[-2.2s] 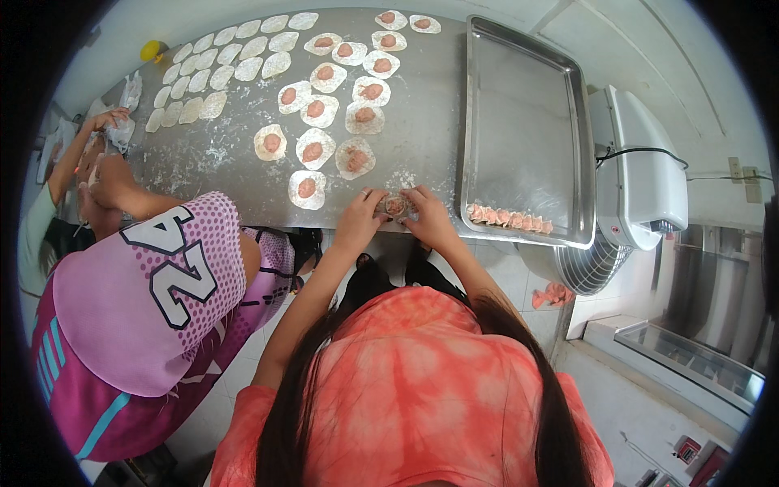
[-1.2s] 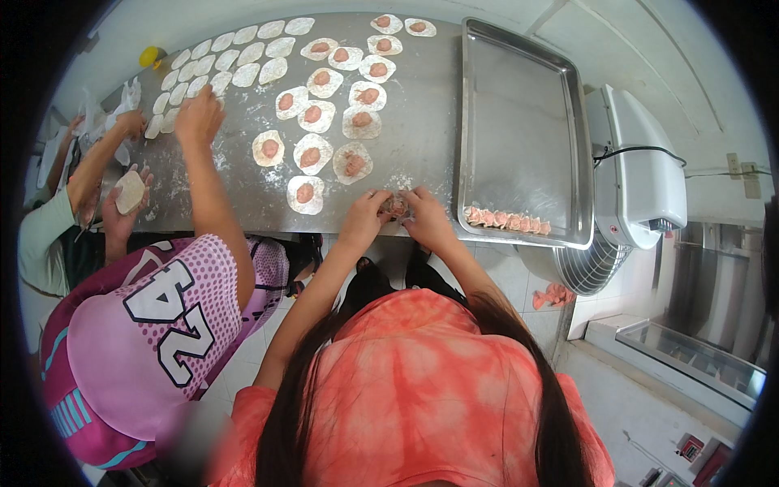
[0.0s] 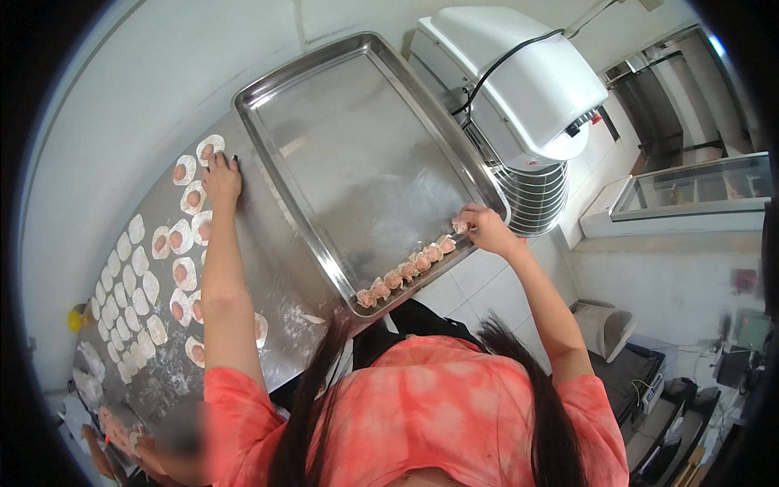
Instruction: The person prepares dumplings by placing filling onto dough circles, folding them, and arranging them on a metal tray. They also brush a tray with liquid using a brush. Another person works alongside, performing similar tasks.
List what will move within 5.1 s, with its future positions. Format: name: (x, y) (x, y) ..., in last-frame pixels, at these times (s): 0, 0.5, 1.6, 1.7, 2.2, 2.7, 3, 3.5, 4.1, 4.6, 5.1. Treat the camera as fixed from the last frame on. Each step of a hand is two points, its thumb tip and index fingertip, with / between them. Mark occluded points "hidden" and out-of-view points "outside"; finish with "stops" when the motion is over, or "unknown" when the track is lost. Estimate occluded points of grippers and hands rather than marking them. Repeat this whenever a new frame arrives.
meat-filled dumpling: (461, 224) (454, 235) (452, 250) stops
dough wrapper with meat filling: (209, 150) (262, 243) (274, 274) (277, 288) (281, 309) (281, 307) (277, 317) (294, 341) (294, 349) stops
left hand: (233, 161)/(220, 153) (285, 267)/(273, 252) (278, 275)/(273, 277) (283, 291)/(276, 293) (284, 313)/(267, 306) (283, 307)/(275, 298) (279, 307)/(275, 304) (302, 340)/(288, 333) stops
right hand: (473, 228)/(459, 219) (472, 244)/(447, 222) (297, 248)/(290, 241) (296, 253)/(290, 246) (303, 278)/(301, 271) (300, 286)/(291, 279) (297, 293)/(288, 282) (312, 319)/(300, 309) (315, 332)/(295, 326) (305, 327)/(292, 324) (307, 323)/(295, 322)

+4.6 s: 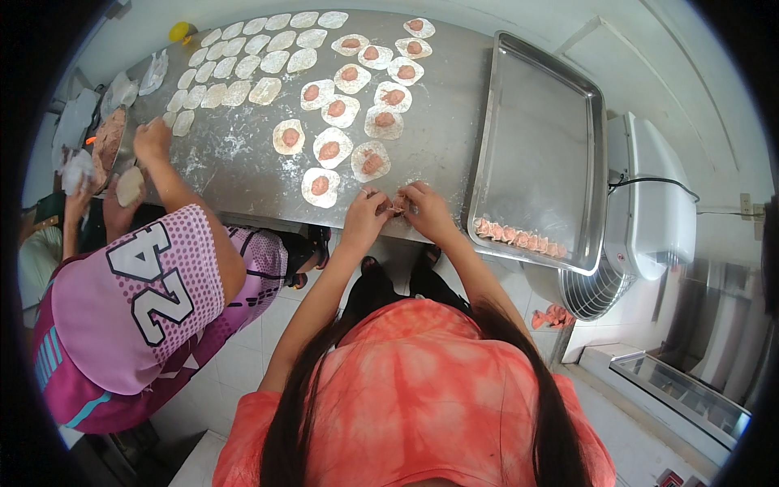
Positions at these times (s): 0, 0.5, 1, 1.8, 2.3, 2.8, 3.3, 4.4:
dough wrapper with meat filling: (398, 203) (397, 202) (398, 205) (400, 204) (408, 200) (570, 246) (561, 252) (555, 237)
left hand: (388, 214)/(385, 204) (394, 213)/(390, 197) (393, 213)/(391, 197) (392, 212)/(391, 200) (363, 203)/(356, 192) (357, 178)/(349, 177) stops
right hand: (408, 206)/(401, 193) (412, 204)/(404, 194) (412, 212)/(403, 195) (412, 210)/(405, 194) (411, 214)/(402, 203) (571, 251)/(569, 240) (563, 273)/(560, 243) (543, 258)/(545, 222)

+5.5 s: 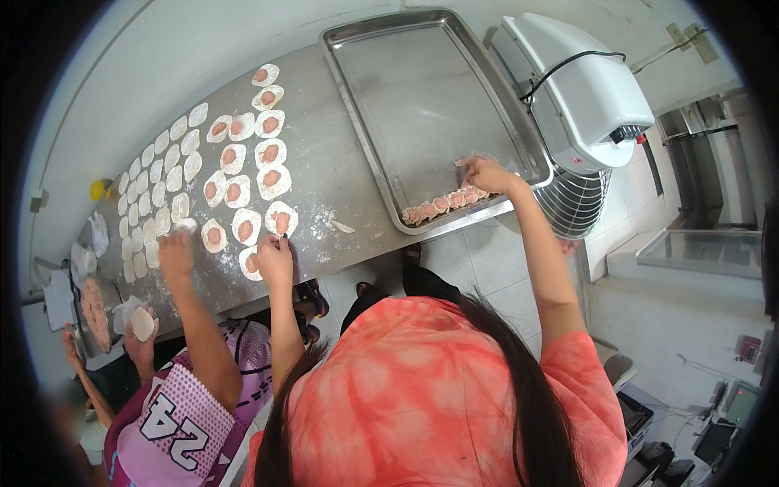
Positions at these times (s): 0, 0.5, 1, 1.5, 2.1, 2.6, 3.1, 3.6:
dough wrapper with meat filling: (471, 174) (494, 168) (510, 180) stops
dough wrapper with meat filling: (281, 220) (281, 220) (282, 225) (290, 239) (293, 242) (296, 235) (313, 229) (326, 247)
left hand: (282, 239)/(276, 241) (280, 240)/(274, 242) (282, 243)/(276, 244) (294, 253)/(278, 249) (291, 250)/(288, 246) (296, 239)/(289, 228) (314, 241)/(306, 238) (327, 253)/(320, 249)
right hand: (474, 181)/(462, 186) (500, 175)/(488, 177) (517, 172)/(510, 170) (376, 195)/(363, 183) (315, 234)/(308, 224) (317, 229)/(307, 220) (338, 227)/(327, 212) (344, 241)/(330, 229)

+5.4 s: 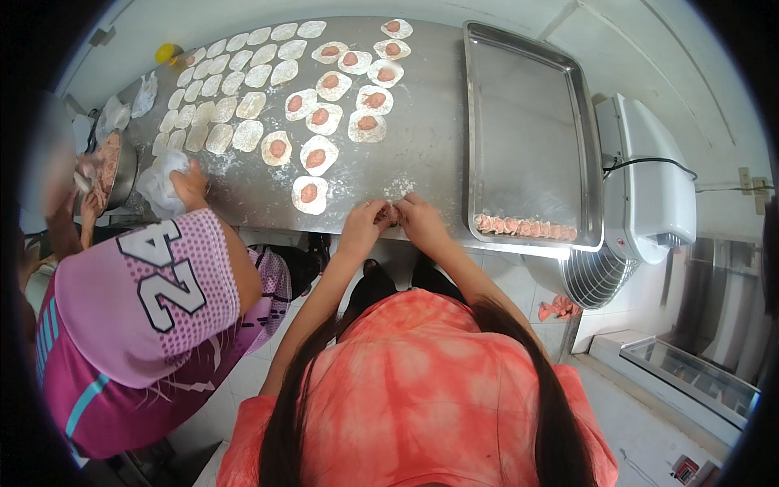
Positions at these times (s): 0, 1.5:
dough wrapper with meat filling: (392, 213) (572, 230)
left hand: (390, 219)/(386, 209) (452, 217)/(453, 209)
right hand: (405, 221)/(396, 204) (576, 236)/(571, 223)

